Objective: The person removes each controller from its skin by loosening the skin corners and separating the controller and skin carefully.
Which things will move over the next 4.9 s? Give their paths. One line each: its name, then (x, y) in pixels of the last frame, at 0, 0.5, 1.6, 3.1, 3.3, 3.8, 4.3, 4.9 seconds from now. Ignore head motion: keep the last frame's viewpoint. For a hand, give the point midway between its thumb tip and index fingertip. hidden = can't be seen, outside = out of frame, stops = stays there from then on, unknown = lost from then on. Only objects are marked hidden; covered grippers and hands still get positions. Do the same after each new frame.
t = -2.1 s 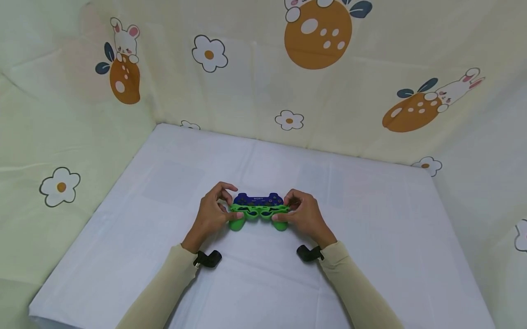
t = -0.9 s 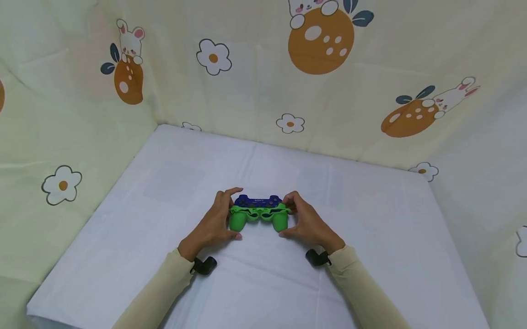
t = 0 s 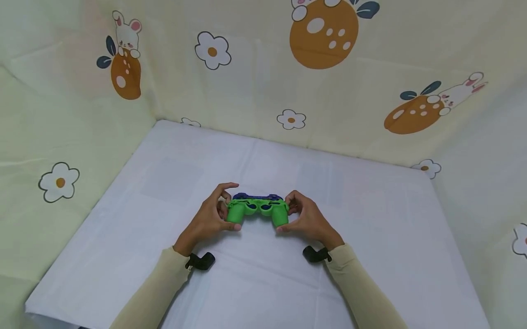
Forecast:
right hand: (289, 216) (290, 215) (291, 215) (289, 211) (288, 211) (288, 205) (288, 205) (291, 209)

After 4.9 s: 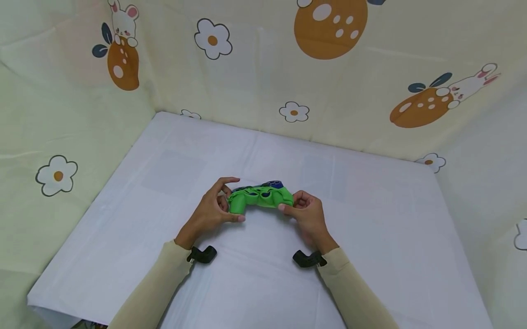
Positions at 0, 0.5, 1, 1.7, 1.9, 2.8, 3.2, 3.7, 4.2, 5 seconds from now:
green silicone controller skin: (260, 196) (259, 197) (258, 199) (255, 202) (254, 203) (251, 201) (248, 199) (242, 202) (239, 202) (245, 202)
right hand: (293, 204) (292, 205) (291, 206) (286, 208) (290, 200) (287, 189) (258, 195) (249, 201) (251, 199) (278, 181)

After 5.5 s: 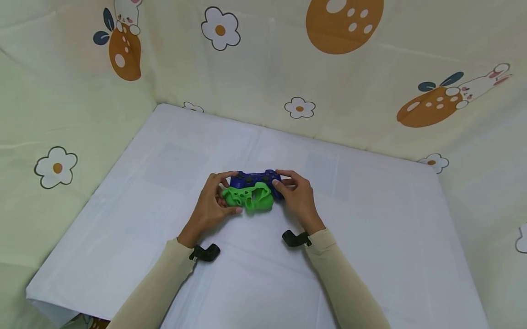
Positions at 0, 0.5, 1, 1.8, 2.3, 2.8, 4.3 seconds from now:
blue game controller: (257, 180) (257, 180) (254, 179) (273, 178) stops
right hand: (283, 176) (281, 177) (281, 178) (300, 176) (288, 180) (262, 185) (255, 193)

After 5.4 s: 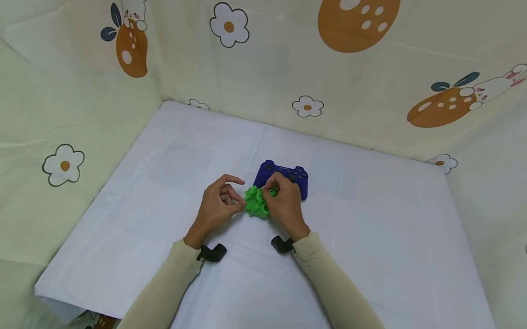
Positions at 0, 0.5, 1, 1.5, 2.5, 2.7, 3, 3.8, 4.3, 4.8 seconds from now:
green silicone controller skin: (258, 202) (258, 199) (262, 199) (258, 199) (265, 195) (264, 196) (260, 197) (265, 219) (264, 220) (261, 214)
left hand: (253, 192) (250, 190) (261, 195) (252, 188) (249, 190) (249, 189) (248, 190) (280, 201) (279, 202) (269, 191)
right hand: (273, 187) (278, 186) (284, 196) (282, 195) (302, 196) (298, 200) (295, 202) (287, 222) (286, 219) (289, 222)

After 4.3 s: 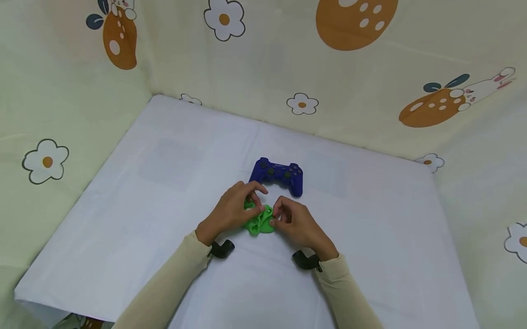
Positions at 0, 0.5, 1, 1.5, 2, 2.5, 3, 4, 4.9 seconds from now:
green silicone controller skin: (259, 218) (255, 213) (250, 204) (252, 203) (252, 199) (254, 197) (256, 202) (263, 207) (265, 207)
left hand: (274, 200) (264, 189) (243, 189) (245, 197) (240, 195) (241, 195) (243, 199) (251, 198) (277, 168)
right hand: (280, 218) (283, 221) (285, 214) (284, 210) (285, 208) (290, 205) (285, 209) (299, 209) (303, 177)

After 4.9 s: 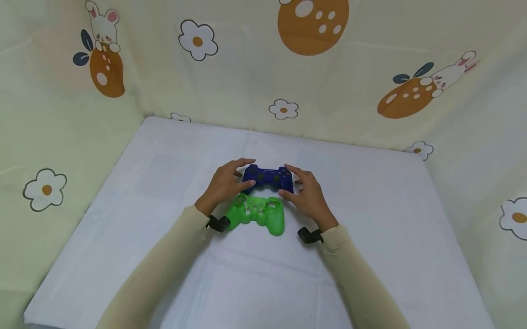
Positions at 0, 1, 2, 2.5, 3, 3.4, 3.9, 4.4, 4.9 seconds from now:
blue game controller: (268, 178) (257, 171) (257, 168) stops
left hand: (263, 172) (255, 167) (251, 162) (239, 185) (241, 195) (241, 197) (239, 197) (252, 197) (256, 193)
right hand: (290, 178) (280, 172) (282, 168) (263, 178) (248, 190) (246, 191) (249, 189) (261, 193) (265, 193)

